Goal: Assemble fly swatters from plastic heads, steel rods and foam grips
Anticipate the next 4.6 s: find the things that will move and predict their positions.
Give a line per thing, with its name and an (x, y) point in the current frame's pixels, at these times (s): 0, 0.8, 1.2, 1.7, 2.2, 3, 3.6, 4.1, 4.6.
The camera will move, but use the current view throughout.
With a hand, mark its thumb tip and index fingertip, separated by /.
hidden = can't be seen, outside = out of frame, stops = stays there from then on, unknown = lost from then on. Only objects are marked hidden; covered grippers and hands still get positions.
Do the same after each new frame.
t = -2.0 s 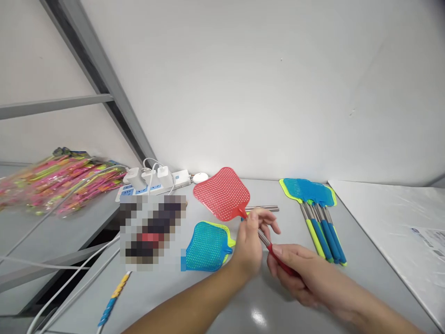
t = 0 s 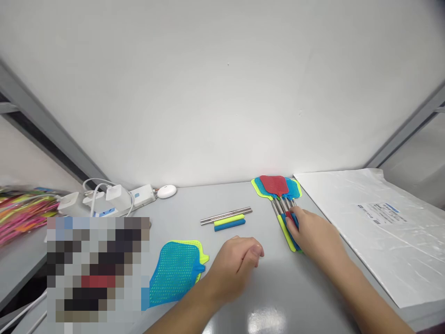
telescopic steel rod: (225, 213) (225, 213) (222, 219) (227, 206) (244, 208) (284, 213) (279, 213) hidden hidden
blue foam grip: (229, 225) (229, 225) (229, 225) (236, 231) hidden hidden outside outside outside
left hand: (257, 245)/(262, 264) (249, 242)/(242, 238) (249, 242)/(242, 237) (247, 242)/(238, 240) (249, 246)/(244, 242) (298, 331)/(292, 310) outside outside unknown
right hand: (290, 218)/(292, 219) (229, 211)/(233, 215) (228, 212)/(233, 217) (235, 208)/(238, 209) unknown

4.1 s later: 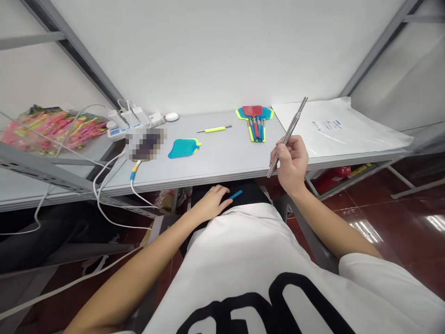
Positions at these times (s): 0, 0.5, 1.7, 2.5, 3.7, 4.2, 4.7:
telescopic steel rod: (288, 136) (308, 171) (232, 132) (239, 112) (217, 107) (222, 110) (223, 113)
blue foam grip: (234, 196) (236, 208) (205, 158) (220, 142) hidden hidden (220, 134)
left hand: (231, 201)/(231, 196) (235, 213)/(234, 210) (210, 157)/(216, 158) (226, 137)/(230, 141) unknown
right hand: (279, 144)/(280, 147) (298, 181)/(298, 179) (226, 134)/(227, 137) (233, 116)/(235, 119) (207, 102)/(218, 117) (211, 106)/(221, 120) (211, 111)/(220, 123)

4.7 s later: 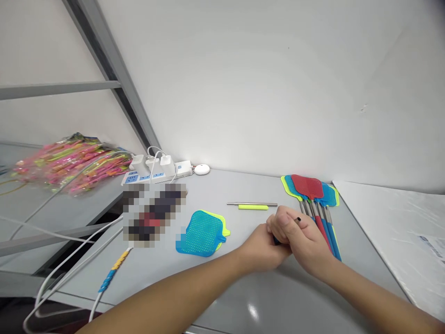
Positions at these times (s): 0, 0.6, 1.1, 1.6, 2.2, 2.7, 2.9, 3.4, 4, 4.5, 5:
telescopic steel rod: (296, 221) (323, 211) (309, 199) (316, 205) (340, 201) (265, 231) (264, 231) (263, 234) (261, 237) (273, 232) (272, 235)
blue foam grip: (276, 240) (300, 227) (295, 218) (299, 226) (323, 215) (282, 241) (280, 240) (278, 241) (275, 243) (288, 236) (287, 237)
blue mesh swatter head: (202, 234) (202, 234) (202, 234) (202, 234) (202, 234) (202, 234) (202, 234) (205, 220) (200, 223) (219, 246) (220, 245)
left hand: (296, 254)/(295, 245) (296, 239)/(293, 254) (287, 231)/(281, 250) (290, 244)/(284, 256) (285, 236)/(276, 237) (224, 216)/(218, 217) (221, 210)/(213, 212) (218, 187)/(213, 191) (219, 219)/(213, 204) (244, 212)/(235, 227) (243, 212)/(233, 226)
right hand: (278, 216)/(288, 237) (342, 180)/(338, 196) (296, 205)/(285, 205) (304, 207)/(292, 216) (321, 204)/(309, 213) (272, 242)/(268, 238) (271, 242)/(267, 242) (271, 242)/(266, 242) (269, 243)/(265, 243) (279, 239)/(280, 241) (281, 240)/(284, 239)

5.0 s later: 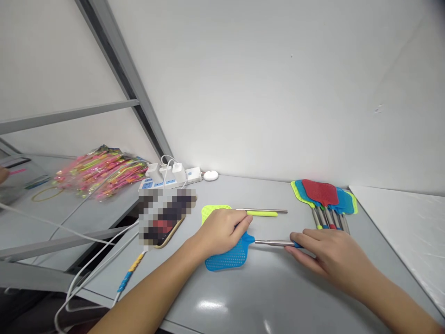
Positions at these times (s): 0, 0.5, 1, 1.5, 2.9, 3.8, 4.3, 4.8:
telescopic steel rod: (282, 243) (294, 236) (293, 228) (299, 220) (285, 238) (289, 229) (281, 216) (271, 227)
blue foam grip: (298, 246) (304, 238) (303, 233) (309, 224) (301, 259) hidden hidden hidden
blue mesh swatter head: (228, 251) (240, 245) (254, 200) (255, 201) (254, 184) (250, 186) (215, 172) (198, 187)
left hand: (251, 218)/(241, 233) (265, 213)/(252, 226) (266, 199)/(265, 195) (261, 201)/(262, 201) (268, 204)/(280, 219) (277, 207)/(283, 213) (261, 194)/(264, 201) (287, 232)/(274, 245)
right hand: (292, 249)/(295, 248) (296, 240)/(304, 243) (295, 231)/(298, 234) (303, 224)/(307, 228) (288, 236)/(286, 255) (287, 230)/(305, 252) (297, 231)/(308, 245) (292, 243)/(300, 254)

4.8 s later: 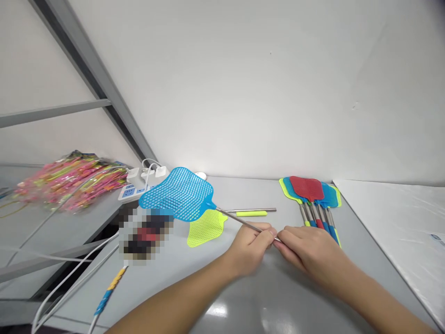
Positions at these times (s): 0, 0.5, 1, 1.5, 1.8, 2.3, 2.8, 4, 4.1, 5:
telescopic steel rod: (259, 229) (241, 213) (229, 235) (221, 205) (229, 218) (224, 204) (216, 195) (210, 213) (209, 213) (257, 196)
blue foam grip: hidden hidden (327, 235) (354, 228) (372, 223) (391, 200) (379, 199) hidden hidden (358, 202)
blue mesh swatter head: (178, 195) (125, 202) (90, 234) (77, 200) (86, 209) (80, 200) (77, 193) (72, 185) (69, 190) (138, 189)
left hand: (274, 233)/(262, 248) (227, 201)/(226, 222) (266, 223)/(257, 248) (226, 189)/(216, 213) (250, 205)/(246, 233) (239, 193)/(228, 218) (216, 182)/(212, 206) (260, 209)/(253, 238) (256, 206)/(248, 231) (165, 179)/(182, 187)
right hand: (279, 244)/(288, 255) (297, 224)/(301, 226) (282, 239)/(289, 243) (321, 208)/(335, 216) (292, 225)/(303, 227) (313, 204)/(324, 212) (320, 201)/(323, 201) (286, 222)/(301, 235) (289, 221)/(304, 232) (337, 197)/(358, 208)

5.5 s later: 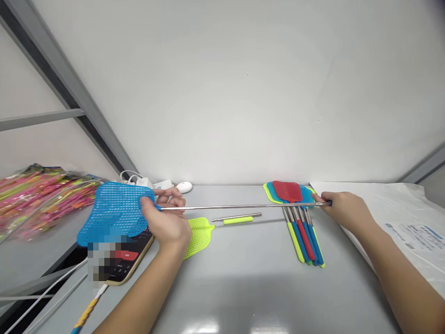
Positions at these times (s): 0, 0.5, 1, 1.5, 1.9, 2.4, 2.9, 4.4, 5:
telescopic steel rod: (243, 206) (263, 236) (236, 220) (241, 248) (238, 245) (269, 245) (313, 216) (304, 217) (304, 217)
blue foam grip: (330, 202) (322, 243) (275, 227) (258, 259) (248, 253) (279, 263) (328, 232) (305, 245) (305, 245)
blue mesh swatter head: (117, 213) (187, 230) (153, 209) (189, 212) (183, 213) (229, 193) (296, 188) (295, 195) (295, 195)
telescopic steel rod: (236, 216) (236, 216) (236, 216) (236, 216) (236, 216) (236, 216) (236, 216) (238, 217) (236, 233)
neon yellow foam grip: (238, 220) (238, 220) (238, 220) (238, 220) (238, 220) (238, 220) (238, 220) (242, 221) (240, 237)
left hand: (144, 195)/(163, 194) (213, 215)/(234, 222) (176, 197)/(196, 204) (217, 212)/(240, 226) (213, 210)/(237, 225) (247, 231)/(272, 239) (253, 236)/(262, 244) (244, 230)/(243, 220) (251, 240)/(244, 234)
right hand: (312, 197)/(328, 210) (262, 228)/(275, 243) (272, 231)/(286, 236) (248, 263)/(265, 286) (249, 255)/(258, 274) (281, 255)/(276, 276) (322, 229)/(321, 222) (253, 226)/(248, 220) (256, 235)/(249, 231)

